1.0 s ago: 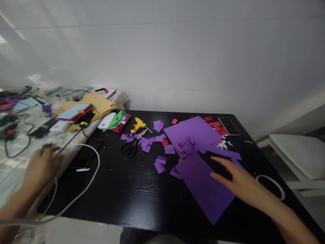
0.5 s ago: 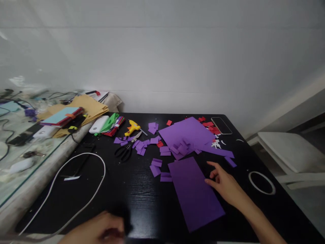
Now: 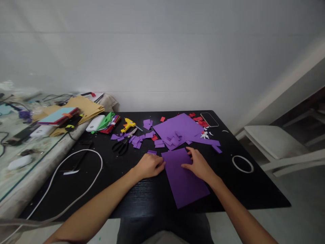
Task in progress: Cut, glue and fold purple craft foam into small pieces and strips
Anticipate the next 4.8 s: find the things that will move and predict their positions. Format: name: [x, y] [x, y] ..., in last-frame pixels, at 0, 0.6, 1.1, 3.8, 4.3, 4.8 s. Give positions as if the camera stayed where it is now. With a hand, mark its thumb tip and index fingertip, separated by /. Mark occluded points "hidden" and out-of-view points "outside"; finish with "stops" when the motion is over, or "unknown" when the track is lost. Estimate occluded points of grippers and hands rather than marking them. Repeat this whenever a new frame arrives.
rectangular purple foam sheet: [184, 176] [184, 175] [190, 170] [184, 166] stops
left hand: [164, 163]/[158, 167] [159, 156]/[151, 162] [158, 152]/[151, 159] unknown
right hand: [183, 165]/[186, 148] [182, 165]/[180, 146] [182, 156]/[183, 152] unknown

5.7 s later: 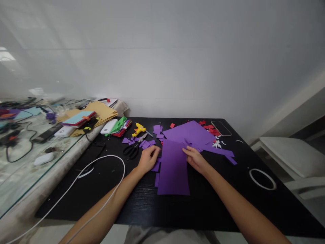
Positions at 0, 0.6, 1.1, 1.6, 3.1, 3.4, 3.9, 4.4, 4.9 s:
rectangular purple foam sheet: [174, 168] [170, 168] [173, 188] [171, 184] [158, 184] [157, 197] [152, 198] [149, 200] [148, 201]
left hand: [159, 149]/[160, 152] [163, 151]/[167, 159] [173, 163]/[173, 157] [170, 162]/[174, 159] [173, 169]/[172, 160] [172, 161]/[171, 162] [171, 163]/[170, 164] [171, 164]/[170, 165] [171, 166]/[171, 166]
right hand: [181, 149]/[181, 150] [179, 150]/[185, 153] [175, 157]/[177, 159] [176, 155]/[180, 160] [177, 157]/[176, 155] [173, 162]/[172, 160] [173, 165]/[171, 160] [173, 166]/[172, 162] [173, 168]/[171, 163]

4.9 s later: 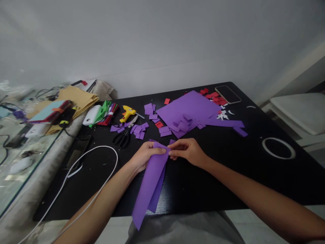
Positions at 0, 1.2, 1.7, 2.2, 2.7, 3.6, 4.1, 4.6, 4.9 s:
rectangular purple foam sheet: [151, 183] [151, 183] [153, 181] [158, 173] [160, 166] [166, 152] [169, 142] [170, 138] [172, 136]
left hand: [167, 151]/[168, 150] [166, 151]/[168, 152] [167, 148]/[168, 151] [161, 138]/[157, 147] [161, 139]/[156, 149] [162, 141]/[159, 150] [161, 142]/[159, 147] [161, 141]/[156, 147] [159, 146]/[156, 146]
right hand: [169, 154]/[167, 148] [169, 155]/[167, 148] [168, 149]/[171, 153] [169, 145]/[172, 150] [171, 141]/[174, 147] [177, 133]/[179, 139] [179, 130]/[182, 137] [180, 128]/[183, 135] [184, 125]/[185, 132]

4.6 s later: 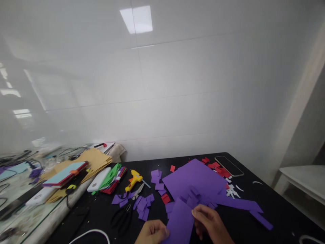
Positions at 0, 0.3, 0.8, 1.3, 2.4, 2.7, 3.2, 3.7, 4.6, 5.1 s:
rectangular purple foam sheet: [180, 222] [183, 219] [172, 214] outside outside outside outside outside outside outside
left hand: [170, 228]/[163, 238] [167, 236]/[163, 236] [157, 211]/[152, 207] [159, 214]/[154, 203] outside outside outside/[178, 239] outside/[180, 236] outside/[180, 235] outside/[181, 236]
right hand: [190, 208]/[195, 220] [194, 204]/[197, 215] [196, 205]/[199, 215] [199, 220]/[186, 236] [183, 242]/[181, 229] [182, 241]/[182, 232] stops

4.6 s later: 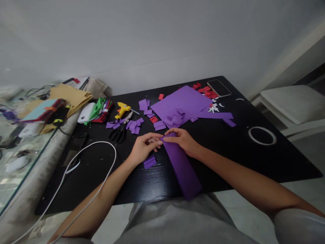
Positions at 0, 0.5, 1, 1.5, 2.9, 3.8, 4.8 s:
rectangular purple foam sheet: [182, 167] [182, 167] [182, 168] [181, 169] [173, 156] [175, 170] [171, 177]
left hand: [163, 143]/[163, 137] [164, 143]/[164, 138] [164, 143]/[164, 138] [162, 139]/[159, 145] [154, 133]/[152, 139] [162, 147]/[159, 149] [149, 160]/[148, 164]
right hand: [164, 139]/[165, 135] [164, 140]/[165, 136] [164, 140]/[165, 136] [163, 141]/[164, 137] [166, 133]/[167, 140] [161, 152]/[166, 155] [177, 169]/[184, 170]

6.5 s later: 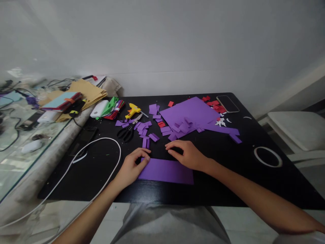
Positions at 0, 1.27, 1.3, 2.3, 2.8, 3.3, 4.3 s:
rectangular purple foam sheet: [165, 171] [170, 167] [170, 167] [164, 167] [162, 168] [167, 167] [175, 169]
left hand: [149, 157]/[148, 161] [161, 175]/[168, 162] [163, 175]/[169, 162] [153, 175]/[150, 158] [152, 176]/[150, 159] [152, 176]/[150, 158] [173, 156]/[168, 161]
right hand: [169, 151]/[165, 150] [184, 171]/[177, 162] [186, 171]/[178, 162] [179, 166]/[174, 162] [161, 157]/[165, 160] [188, 155]/[193, 163] [180, 155]/[182, 157]

